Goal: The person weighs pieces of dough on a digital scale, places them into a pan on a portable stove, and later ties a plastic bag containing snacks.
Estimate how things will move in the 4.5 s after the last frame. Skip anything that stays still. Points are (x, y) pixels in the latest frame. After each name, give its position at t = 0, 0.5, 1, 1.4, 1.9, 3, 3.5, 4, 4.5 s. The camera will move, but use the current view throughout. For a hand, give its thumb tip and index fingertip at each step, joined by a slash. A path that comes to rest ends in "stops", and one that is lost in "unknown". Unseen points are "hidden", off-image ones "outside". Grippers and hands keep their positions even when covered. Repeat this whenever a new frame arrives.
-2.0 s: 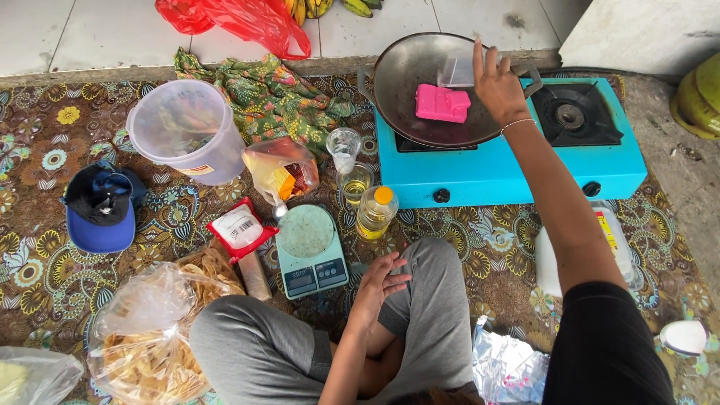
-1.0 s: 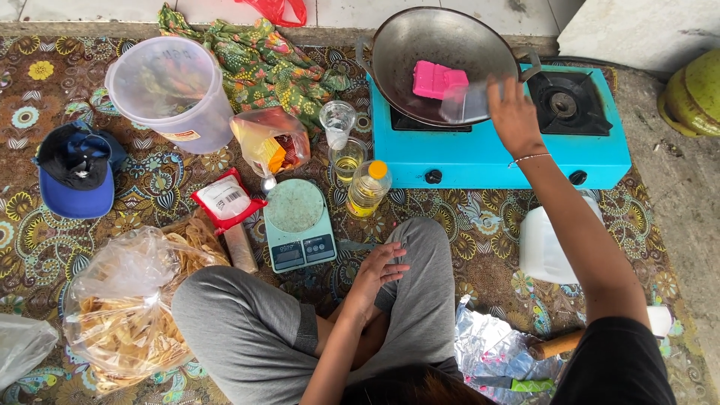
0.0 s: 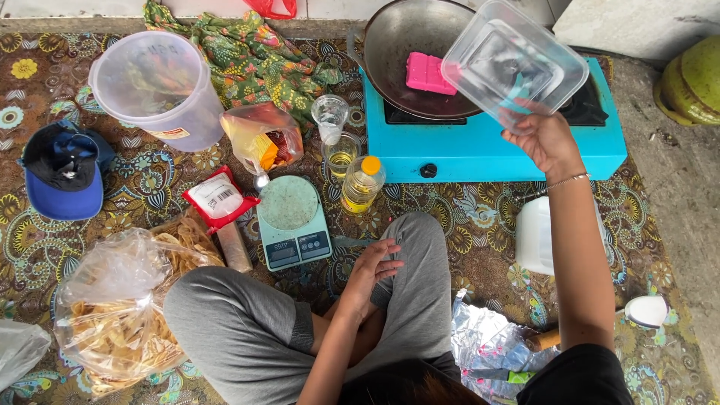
clear rectangular plastic container: (514, 65) (504, 162) (495, 237) (473, 203) (384, 234) (169, 177) stops
metal spatula with wooden handle: (616, 315) (616, 315) (616, 315) (616, 315) (616, 315) (616, 315) (598, 320) (627, 336) (643, 297)
left hand: (383, 246)/(393, 240) (387, 250)/(398, 243) (339, 265)/(349, 262) (330, 259)/(340, 257) (329, 254)/(321, 240) (172, 165)/(128, 156) (322, 209)/(321, 198) (281, 268)/(292, 249) unknown
right hand: (519, 123)/(518, 100) (541, 180)/(518, 180) (503, 267)/(492, 264) (480, 240)/(470, 240) (411, 255)/(405, 249) (539, 319)/(541, 312) (558, 325)/(585, 349) (615, 331)/(627, 334) (629, 292)/(631, 290)

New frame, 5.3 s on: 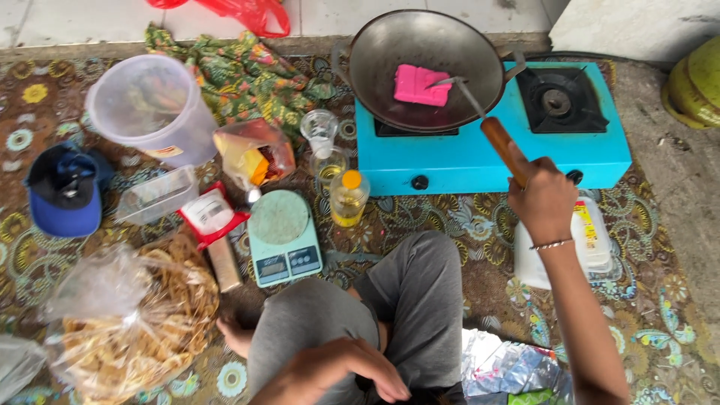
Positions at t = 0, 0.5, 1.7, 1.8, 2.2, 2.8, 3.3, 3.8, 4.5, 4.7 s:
metal spatula with wooden handle: (486, 121) (461, 111) (445, 111) (446, 115) (444, 112) (436, 101) (440, 114) (436, 98) (453, 127) (445, 120)
large pink dough block: (422, 85) (417, 82) (408, 78) (406, 77) (400, 75) (398, 72) (393, 78) (393, 78) (388, 72) (388, 68)
small pink dough piece: hidden (421, 55) (401, 47) (397, 47) (391, 49) (398, 48) (392, 52) (393, 48) stops
left hand: outside/(396, 389) (333, 265)/(347, 263) (275, 167)/(287, 171) (274, 167)/(286, 170) (271, 165)/(281, 168) (270, 167)/(282, 171) (268, 166)/(279, 171) (267, 166)/(278, 171) (264, 165)/(275, 167) (262, 165)/(272, 167)
right hand: (515, 179)/(514, 141) (481, 169)/(484, 132) (477, 177)/(465, 143) (480, 181)/(466, 149) (476, 175)/(466, 133) (464, 164)/(454, 130) (473, 180)/(460, 146) (460, 154)/(453, 126) (494, 186)/(488, 145) (478, 179)/(474, 143)

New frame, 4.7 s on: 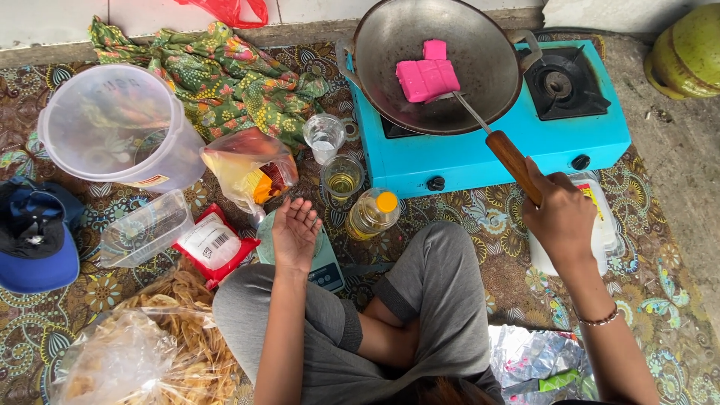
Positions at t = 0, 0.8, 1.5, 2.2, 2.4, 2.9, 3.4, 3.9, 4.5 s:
metal spatula with wooden handle: (491, 134) (505, 115) (472, 99) (495, 122) (487, 118) (508, 112) (480, 120) (462, 116) (498, 115)
large pink dough block: (428, 80) (426, 69) (429, 81) (429, 88) (428, 88) (426, 89) (423, 89) stops
right hand: (533, 197)/(529, 160) (538, 184)/(542, 146) (512, 158)/(504, 121) (548, 185)/(532, 141) (537, 182)/(521, 137) (531, 163)/(533, 165) (503, 178)/(514, 149) (475, 171)/(486, 143) (545, 175)/(552, 135)

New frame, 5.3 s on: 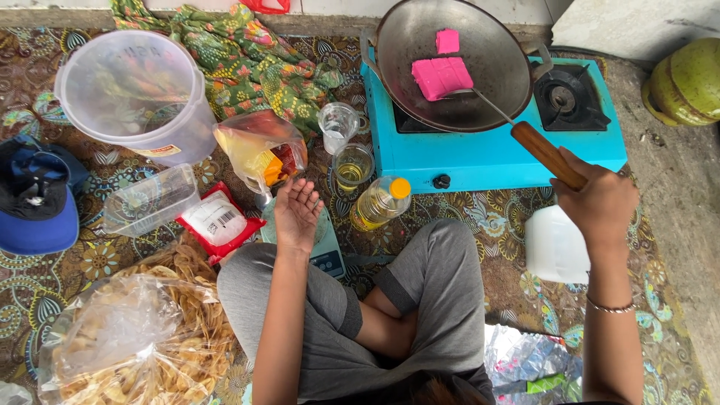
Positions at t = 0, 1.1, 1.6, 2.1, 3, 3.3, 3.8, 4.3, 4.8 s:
metal spatula with wooden handle: (514, 125) (503, 93) (497, 116) (499, 117) (492, 122) stops
mint green digital scale: (322, 243) (322, 243) (322, 243) (322, 243) (322, 243) (322, 243) (290, 239) (291, 235) (297, 243)
left hand: (290, 181)/(303, 181) (294, 181)/(307, 183) (302, 185)/(312, 187) (304, 186)/(314, 189) (335, 279)/(309, 263) (243, 337)/(231, 319) (201, 282)/(212, 267) (188, 284)/(200, 271) (172, 282)/(193, 270)
right hand: (557, 178)/(568, 146) (517, 150)/(537, 124) (521, 177)/(542, 148) (530, 178)/(561, 156) (410, 297)/(381, 288) (338, 281)/(329, 256) (305, 266)/(328, 224) (304, 267)/(326, 227) (199, 190)/(191, 156)

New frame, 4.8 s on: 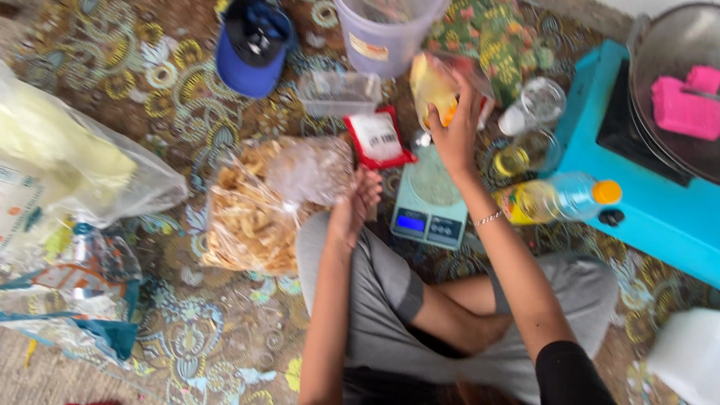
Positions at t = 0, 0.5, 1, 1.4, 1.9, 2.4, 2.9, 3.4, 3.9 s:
translucent round plastic bucket: (386, 28) (387, 18) (497, 126) (505, 179) (505, 177) (494, 171) (507, 178) (499, 179) (496, 175)
mint green digital scale: (431, 197) (431, 197) (431, 197) (431, 197) (431, 197) (431, 197) (442, 217) (442, 214) (439, 211)
left hand: (358, 174)/(374, 175) (359, 176)/(376, 177) (362, 179)/(380, 179) (374, 193)/(380, 192) (378, 200)/(385, 198) (399, 212)/(399, 204) (424, 232)/(394, 207) (411, 226)/(402, 211) (403, 218)/(399, 202)
right hand: (430, 108)/(453, 73) (410, 34)/(420, 20) (549, 192)/(565, 178) (519, 238)/(530, 233) (526, 235)/(562, 207) (497, 247)/(536, 225) (526, 237)/(548, 228) (511, 242)/(532, 233) (499, 241)/(521, 231)

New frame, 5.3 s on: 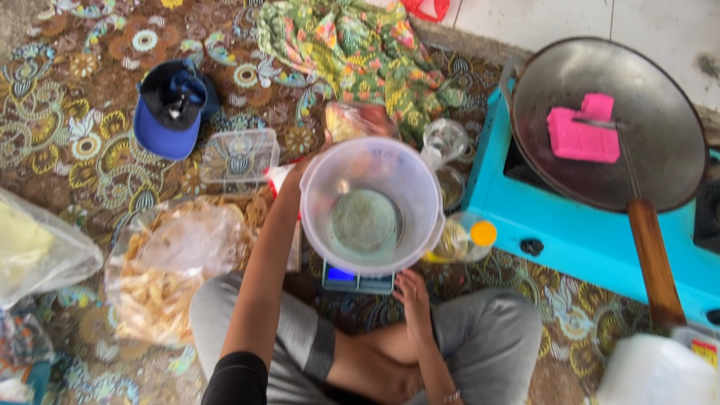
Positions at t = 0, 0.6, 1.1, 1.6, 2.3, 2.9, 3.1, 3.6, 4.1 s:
plastic bag of orange and red sachets: (360, 121) (332, 111) (289, 146) stops
left hand: (329, 119)/(345, 139) (280, 97)/(296, 100) (253, 164)/(259, 160) (338, 275)/(319, 243) (345, 263)/(319, 225) (320, 243)/(312, 214) (313, 220)/(311, 204) (290, 207)/(272, 193) (309, 227)/(316, 219)
right hand: (403, 275)/(402, 268) (399, 268)/(406, 255) (394, 278)/(397, 269) (370, 262)/(396, 250) (357, 258)/(402, 235) (363, 273)/(395, 247) (366, 277)/(398, 250) (366, 276)/(395, 247) (375, 276)/(398, 245)

